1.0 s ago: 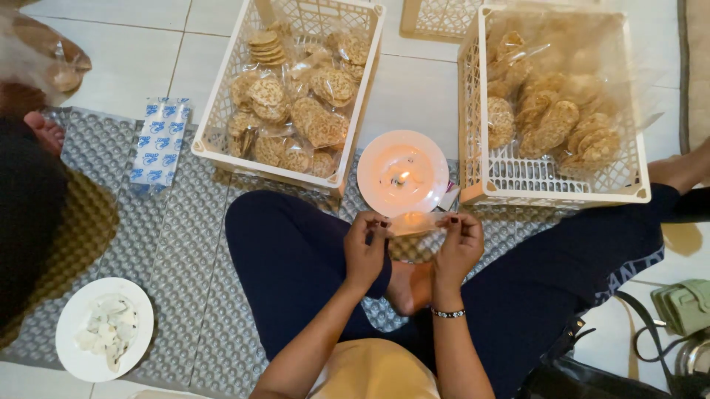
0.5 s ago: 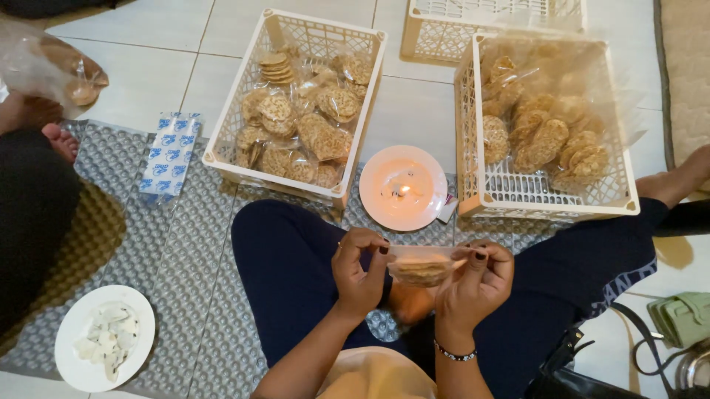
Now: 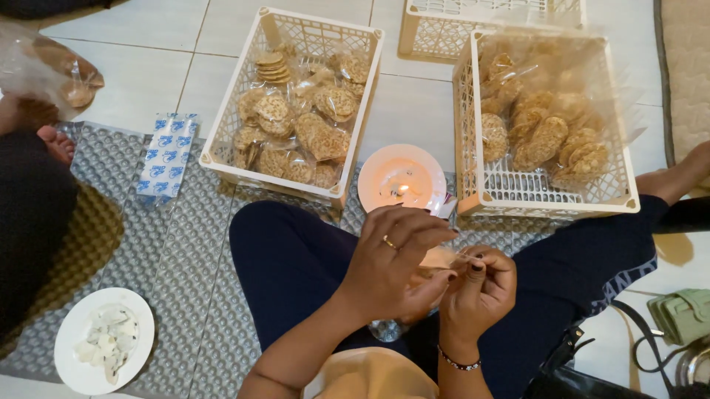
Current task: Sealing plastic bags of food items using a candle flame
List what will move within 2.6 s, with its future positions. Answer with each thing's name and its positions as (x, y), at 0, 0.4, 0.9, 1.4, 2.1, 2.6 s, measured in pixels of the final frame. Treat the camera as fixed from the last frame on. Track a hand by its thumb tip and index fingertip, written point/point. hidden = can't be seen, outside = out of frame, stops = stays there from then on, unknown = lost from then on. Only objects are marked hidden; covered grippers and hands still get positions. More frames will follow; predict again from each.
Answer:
small clear plastic bag of crackers: (437, 263) (429, 265) (440, 277) (434, 268) stops
left hand: (451, 267)/(452, 236) (462, 293)/(432, 213) (454, 264)/(452, 262) (456, 259)/(464, 232) (442, 252)/(432, 251) (429, 259)/(409, 252)
right hand: (480, 260)/(478, 264) (477, 264)/(470, 268) (462, 268)/(458, 267) (460, 267)/(455, 266) (477, 265)/(473, 268) (482, 265)/(475, 268)

